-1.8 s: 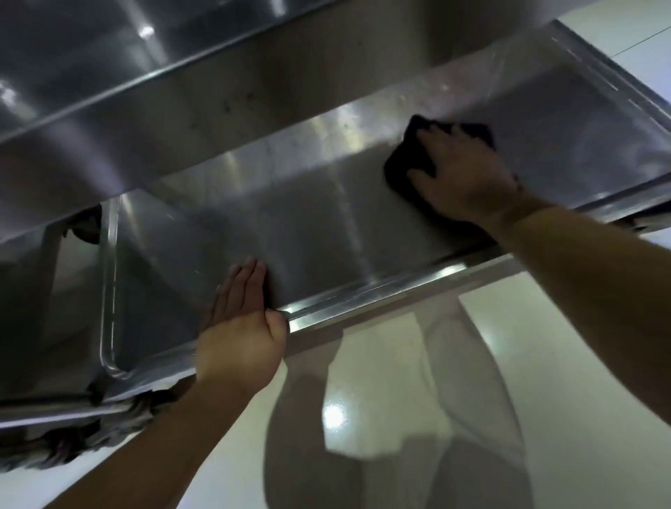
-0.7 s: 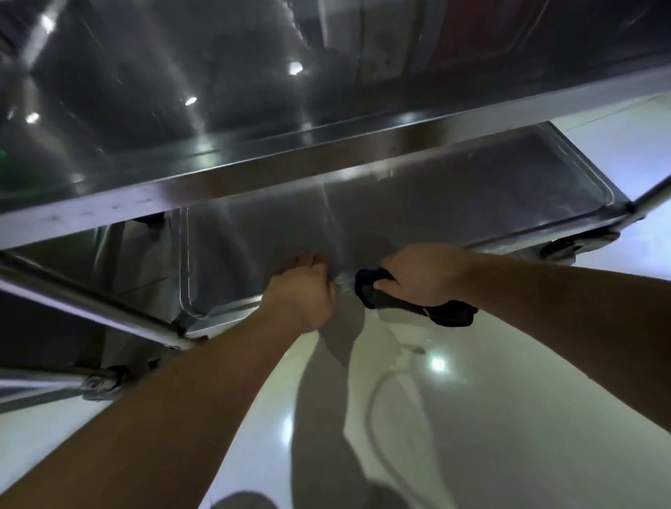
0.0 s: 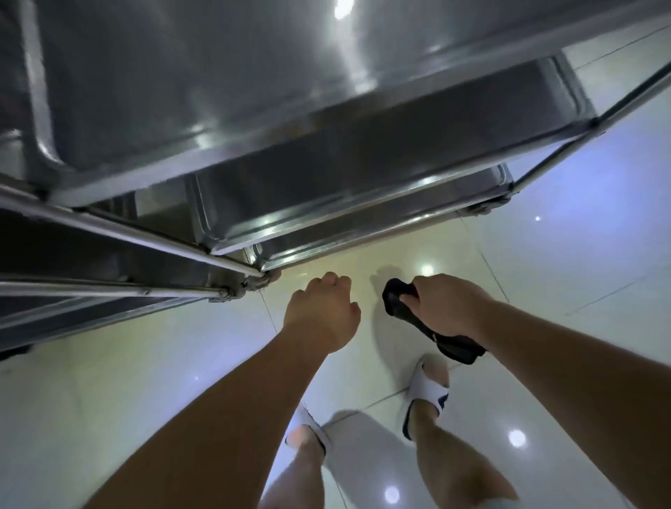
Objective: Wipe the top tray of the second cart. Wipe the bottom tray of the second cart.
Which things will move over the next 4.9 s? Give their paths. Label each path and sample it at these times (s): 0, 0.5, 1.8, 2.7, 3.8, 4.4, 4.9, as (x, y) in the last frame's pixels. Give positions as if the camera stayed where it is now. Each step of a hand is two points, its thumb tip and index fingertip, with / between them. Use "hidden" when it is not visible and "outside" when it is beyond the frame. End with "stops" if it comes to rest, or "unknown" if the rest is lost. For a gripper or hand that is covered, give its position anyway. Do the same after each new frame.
dark purple cleaning cloth: (428, 320) (540, 417) hidden hidden outside outside outside
left hand: (352, 300)/(344, 283) (391, 330)/(373, 280) unknown
right hand: (404, 291)/(423, 301) (507, 326)/(537, 361) unknown

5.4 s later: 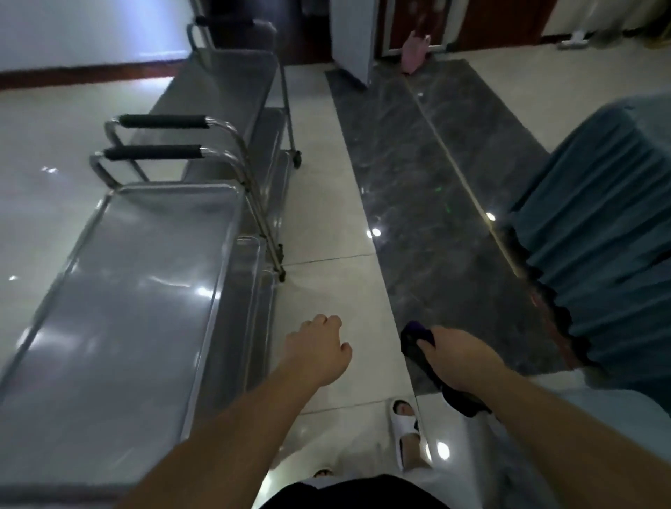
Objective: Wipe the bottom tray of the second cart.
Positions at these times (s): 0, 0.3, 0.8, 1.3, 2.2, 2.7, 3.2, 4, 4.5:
dark purple cleaning cloth: (435, 369) (405, 300) (319, 305) (278, 334) (288, 389) (272, 415) (251, 454) (192, 454) (227, 445)
left hand: (346, 340)/(337, 320) (330, 320)/(313, 310) (268, 359)/(251, 360) (259, 397)/(245, 411) (284, 441)/(274, 451) (264, 462)/(253, 481) (241, 468)/(245, 468) (235, 476)/(241, 479) (235, 477)/(241, 479)
right hand: (420, 337)/(434, 350) (384, 283)/(399, 288) (292, 301)/(307, 298) (256, 343)/(266, 337) (274, 397)/(281, 391) (260, 422)/(263, 417) (252, 454)/(247, 455) (188, 467)/(170, 464) (229, 454)/(211, 459)

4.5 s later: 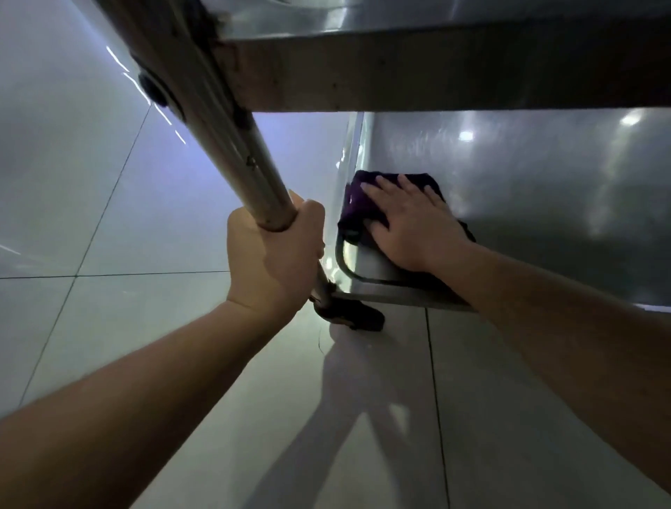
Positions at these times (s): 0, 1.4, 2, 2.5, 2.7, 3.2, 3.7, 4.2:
dark purple cleaning cloth: (393, 215) outside (396, 256) (595, 274) (591, 274) (597, 272) (643, 268) outside
left hand: (306, 208)/(301, 234) (308, 219)/(313, 247) (309, 220)/(322, 249) (307, 223)/(321, 233) (328, 277)/(312, 268) (501, 315)/(486, 314) (545, 249)/(521, 231) (536, 254)/(510, 227)
right hand: (374, 220)/(368, 182) outside (377, 268)/(362, 229) (586, 284)/(557, 236) (580, 279)/(558, 233) (576, 277)/(558, 230) (622, 274)/(608, 226) outside

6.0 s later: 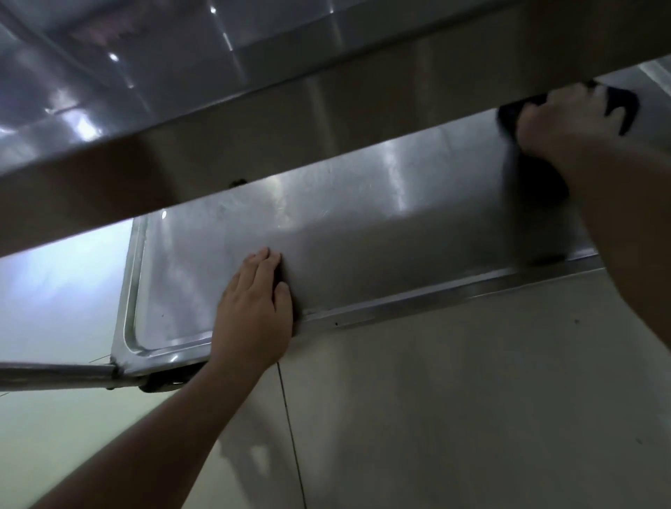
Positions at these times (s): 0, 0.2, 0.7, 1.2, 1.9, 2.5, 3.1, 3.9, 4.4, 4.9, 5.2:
dark purple cleaning cloth: (556, 131) (363, 176) (535, 128) (483, 209) (652, 155) outside (447, 253) (372, 289) (661, 217) (429, 328) (413, 379)
left hand: (280, 283)/(273, 254) (280, 282)/(273, 253) (281, 284)/(273, 253) (282, 286)/(275, 258) (280, 287)/(273, 258) (287, 288)/(275, 255) (282, 286)/(274, 257) (279, 282)/(274, 254) (282, 281)/(276, 258) (291, 275)/(279, 259) (275, 313)/(275, 299)
right hand: (505, 99)/(521, 99) (333, 178)/(327, 148) (512, 112)/(519, 101) (452, 214)/(451, 171) (635, 142)/(660, 112) outside (432, 270)/(416, 226) (350, 304)/(338, 261) (631, 191)/outside (393, 285)/(417, 296) (357, 324)/(374, 347)

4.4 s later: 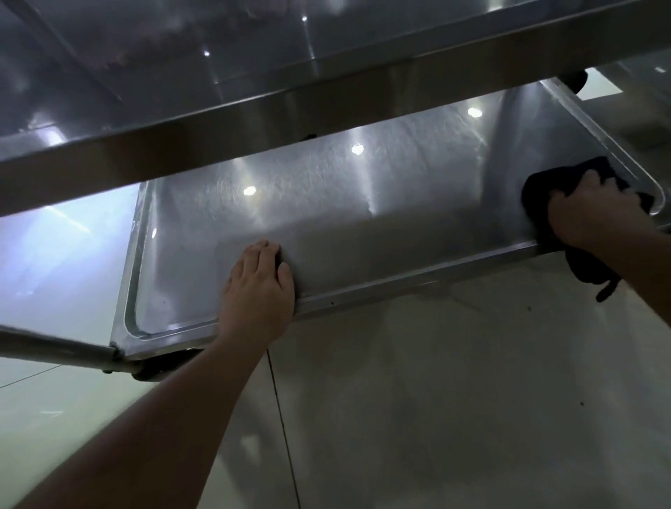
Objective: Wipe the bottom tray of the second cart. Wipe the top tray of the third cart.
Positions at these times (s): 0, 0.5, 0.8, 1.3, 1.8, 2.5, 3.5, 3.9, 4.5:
dark purple cleaning cloth: (582, 215) (410, 296) (399, 335) (410, 395) hidden hidden hidden hidden hidden
left hand: (281, 266)/(274, 249) (290, 260)/(276, 249) (277, 291)/(274, 281) (259, 369)/(255, 336) unknown
right hand: (559, 194)/(594, 188) (381, 260)/(400, 271) (352, 292)/(366, 310) (349, 333)/(387, 358) unknown

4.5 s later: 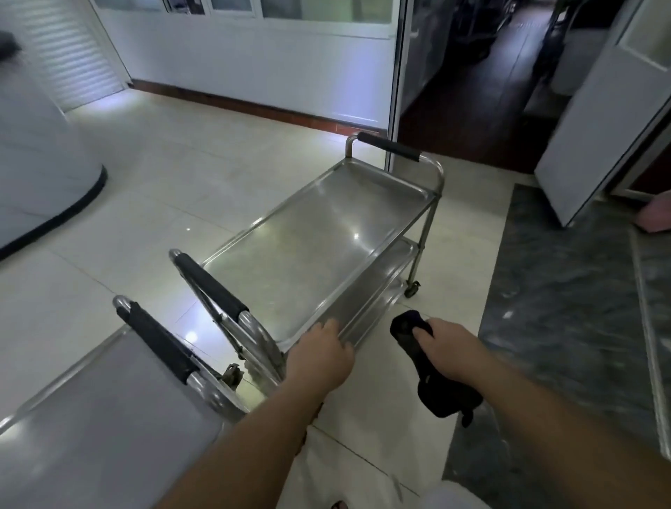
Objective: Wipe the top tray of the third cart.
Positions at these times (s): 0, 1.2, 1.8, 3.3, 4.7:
dark purple cleaning cloth: (432, 367) (303, 280) (278, 317) (222, 249) (330, 267)
left hand: (347, 340)/(336, 335) (229, 279)/(210, 278) (210, 271)/(195, 277) (208, 273)/(195, 278) (207, 277)/(196, 281)
right hand: (416, 325)/(424, 342) (288, 268)/(292, 273) (271, 338)/(255, 338) (216, 245)/(209, 243) (337, 279)/(316, 274)

